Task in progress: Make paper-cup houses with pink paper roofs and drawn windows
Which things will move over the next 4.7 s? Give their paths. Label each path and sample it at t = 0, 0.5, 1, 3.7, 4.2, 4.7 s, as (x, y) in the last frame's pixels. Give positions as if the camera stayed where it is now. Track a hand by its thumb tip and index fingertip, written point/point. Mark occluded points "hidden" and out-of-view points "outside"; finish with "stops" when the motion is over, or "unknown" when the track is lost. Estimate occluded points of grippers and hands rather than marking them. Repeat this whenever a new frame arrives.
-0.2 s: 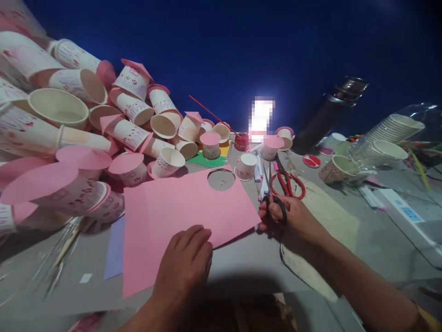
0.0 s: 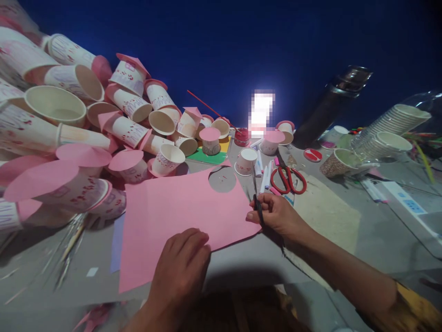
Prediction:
black-handled scissors: (258, 203) (269, 210) (264, 201) (255, 224) (254, 225) (255, 228)
pink paper sheet: (181, 219) (185, 222) (189, 188) hidden (183, 192) hidden
left hand: (206, 254)/(213, 252) (218, 239)/(262, 259) (204, 213)/(223, 201) unknown
right hand: (244, 219)/(252, 208) (247, 229)/(255, 210) (247, 229)/(252, 217) (258, 239)/(259, 264) (258, 237)/(260, 267) (255, 240)/(264, 270)

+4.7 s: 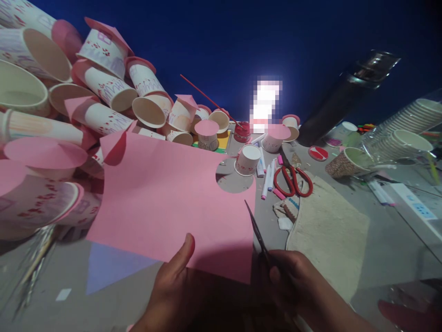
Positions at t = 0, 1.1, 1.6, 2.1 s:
black-handled scissors: (264, 249) (267, 255) (268, 259) (270, 261)
right hand: (262, 260)/(269, 290) (268, 270)/(279, 296) (267, 278)/(286, 304) (265, 287)/(286, 305)

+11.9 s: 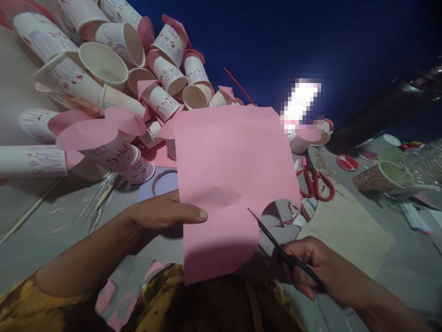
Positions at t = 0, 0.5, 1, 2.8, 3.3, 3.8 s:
black-handled scissors: (280, 250) (278, 249) (278, 251) (275, 250) (274, 249) (280, 231)
pink paper sheet: hidden (234, 178) (238, 181) (248, 194) (248, 196) hidden
right hand: (284, 278)/(300, 284) (286, 281)/(300, 284) (284, 284)/(301, 287) (281, 279)/(293, 282) (278, 275)/(297, 280) (289, 253)/(281, 263)

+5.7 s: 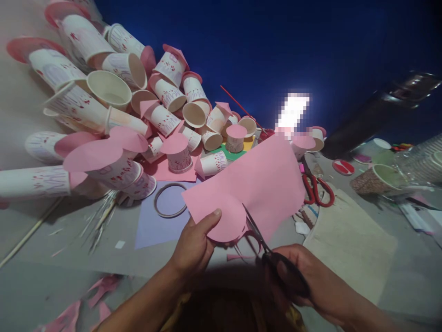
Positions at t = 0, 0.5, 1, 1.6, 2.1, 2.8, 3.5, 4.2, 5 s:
pink paper sheet: (252, 192) hidden hidden (251, 195) (250, 193) (251, 197) (256, 198) (263, 202) (269, 206)
right hand: (275, 261)/(271, 292) (270, 257)/(271, 284) (268, 259)/(274, 282) (259, 269)/(277, 283) (268, 261)/(279, 282) (266, 262)/(282, 285) (265, 268)/(290, 286) (266, 269)/(288, 285) (268, 273)/(294, 287)

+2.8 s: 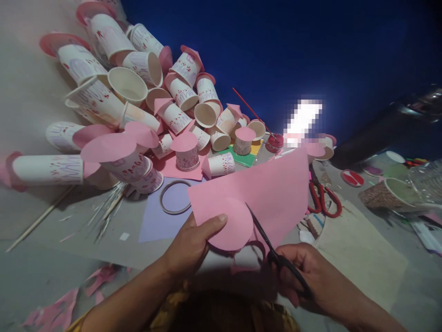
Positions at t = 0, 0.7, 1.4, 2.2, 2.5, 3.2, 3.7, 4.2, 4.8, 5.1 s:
pink paper sheet: (258, 200) (263, 201) (270, 206) (276, 211) (276, 211) (282, 222) (283, 224) (283, 226) stops
left hand: (229, 213)/(230, 211) (228, 213)/(230, 206) (230, 215)/(232, 214) (233, 221)/(237, 221) (230, 223)/(233, 221) (231, 224)/(232, 220) (233, 226)/(238, 222) (235, 228)/(241, 224) (234, 230)/(238, 227) (234, 232)/(239, 226)
right hand: (270, 267)/(284, 293) (269, 274)/(292, 295) (269, 275)/(290, 294) (272, 279)/(297, 296) (272, 277)/(292, 294) (269, 273)/(295, 293) (271, 270)/(304, 297) (271, 273)/(307, 302) (273, 271)/(303, 300) (273, 271)/(310, 303)

